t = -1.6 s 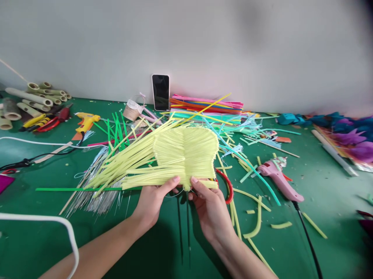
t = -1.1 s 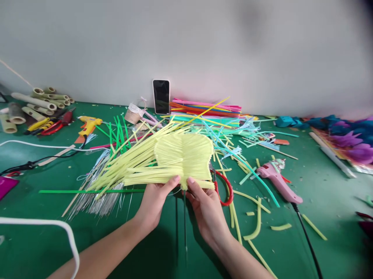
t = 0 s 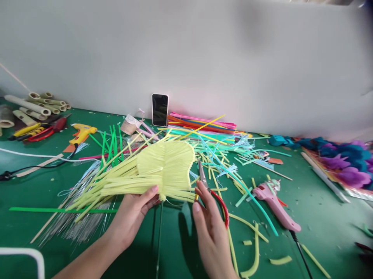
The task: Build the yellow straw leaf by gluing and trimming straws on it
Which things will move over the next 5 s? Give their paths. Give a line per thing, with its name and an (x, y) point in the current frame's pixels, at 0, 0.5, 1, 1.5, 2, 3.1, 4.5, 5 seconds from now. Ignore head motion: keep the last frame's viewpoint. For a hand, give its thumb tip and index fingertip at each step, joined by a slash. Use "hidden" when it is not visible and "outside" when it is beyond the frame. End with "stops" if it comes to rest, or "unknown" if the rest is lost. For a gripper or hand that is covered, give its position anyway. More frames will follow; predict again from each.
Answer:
yellow straw leaf on wire stem: (164, 170) (162, 168) (172, 175) (183, 168) (177, 170) stops
pink hot glue gun: (274, 204) (274, 204) (274, 204) (274, 204) (274, 204) (274, 204) hidden (237, 215)
left hand: (159, 186)/(156, 171) (160, 186)/(155, 173) (164, 194)/(164, 193) (173, 184)/(176, 180) (173, 185)/(175, 175) (174, 182)/(177, 172) (170, 179)/(181, 175) (170, 179)/(180, 174)
right hand: (195, 204)/(198, 185) (186, 210)/(200, 185) (164, 231)/(192, 191) (166, 240)/(192, 193) (165, 237)/(188, 195) (276, 200)/(285, 195) unknown

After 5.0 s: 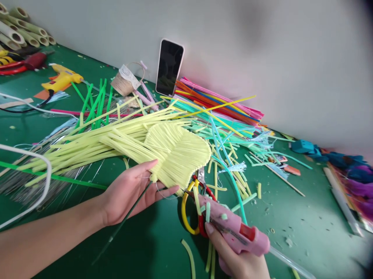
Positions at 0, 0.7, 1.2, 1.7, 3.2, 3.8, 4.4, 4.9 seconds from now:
pink hot glue gun: (233, 227) (233, 227) (233, 228) (234, 228) (233, 229) (231, 231) (230, 233) (227, 235)
right hand: (207, 222)/(202, 210) (207, 221)/(201, 206) (208, 221)/(202, 208) (207, 221)/(202, 213) (207, 221)/(201, 207) (206, 224)/(198, 210) (206, 227)/(196, 211) (207, 228)/(194, 212)

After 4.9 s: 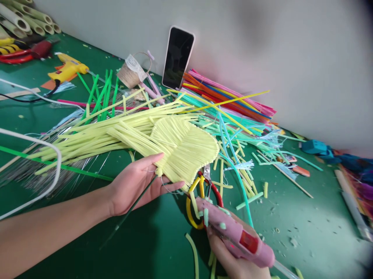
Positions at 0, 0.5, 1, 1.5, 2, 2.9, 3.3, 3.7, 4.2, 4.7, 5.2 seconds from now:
yellow straw leaf on wire stem: (178, 147) (177, 147) (177, 147) (177, 146) (177, 146) (177, 147) (176, 151) (178, 154) (179, 155) (178, 154) (180, 151)
pink hot glue gun: (235, 232) (236, 231) (237, 230) (239, 228) (238, 227) hidden hidden (304, 247) stops
left hand: (165, 156)/(183, 152) (166, 155)/(183, 152) (165, 155)/(182, 152) (165, 155)/(182, 153) (165, 155)/(182, 152) (165, 156)/(183, 154) (167, 160)/(178, 153) (171, 167)/(173, 152) (171, 166)/(175, 153) (172, 170)/(177, 154) (170, 172)/(176, 156)
right hand: (212, 225)/(199, 208) (213, 225)/(200, 206) (212, 224)/(202, 206) (213, 219)/(204, 205) (212, 217)/(204, 203) unknown

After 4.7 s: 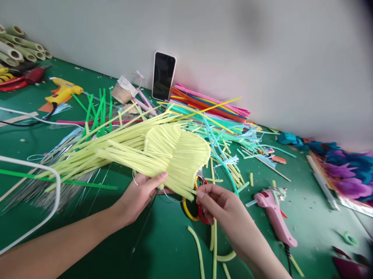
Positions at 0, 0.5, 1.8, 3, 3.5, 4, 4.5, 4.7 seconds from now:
right hand: (196, 190)/(196, 199) (191, 194)/(193, 204) (197, 191)/(194, 203) (194, 187)/(185, 193) (193, 188)/(187, 196) (196, 186)/(186, 194) (194, 192)/(190, 200) (193, 192)/(191, 200)

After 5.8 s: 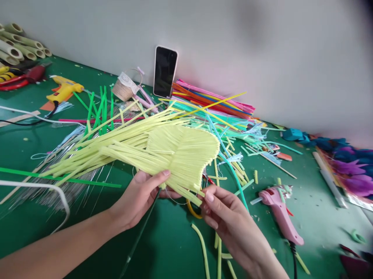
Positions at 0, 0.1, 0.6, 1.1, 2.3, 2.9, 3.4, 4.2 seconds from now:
left hand: (173, 170)/(178, 164) (174, 170)/(179, 164) (174, 174)/(183, 169) (173, 173)/(179, 163) stops
right hand: (205, 190)/(203, 201) (203, 190)/(198, 196) (195, 190)/(195, 202) (200, 188)/(197, 201) (199, 189)/(196, 199) (201, 193)/(200, 203) (199, 195)/(198, 200) (198, 189)/(195, 200)

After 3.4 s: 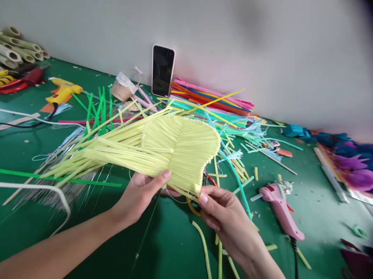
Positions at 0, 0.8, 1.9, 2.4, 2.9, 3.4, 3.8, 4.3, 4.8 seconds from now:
yellow straw leaf on wire stem: (175, 150) (175, 149) (176, 150) (174, 149) (171, 149) (175, 149) (170, 145) (168, 144) (167, 140)
left hand: (172, 172)/(176, 162) (172, 171)/(177, 160) (170, 168)/(179, 159) (169, 165)/(180, 162) (170, 165)/(180, 169) (177, 174)/(180, 176) (178, 175)/(175, 171) (175, 171)/(175, 169) (177, 169)/(178, 164)
right hand: (198, 193)/(197, 197) (197, 186)/(194, 198) (196, 185)/(195, 199) (197, 188)/(191, 201) (195, 188)/(193, 200) (214, 181)/(208, 185) (282, 199)/(306, 201) unknown

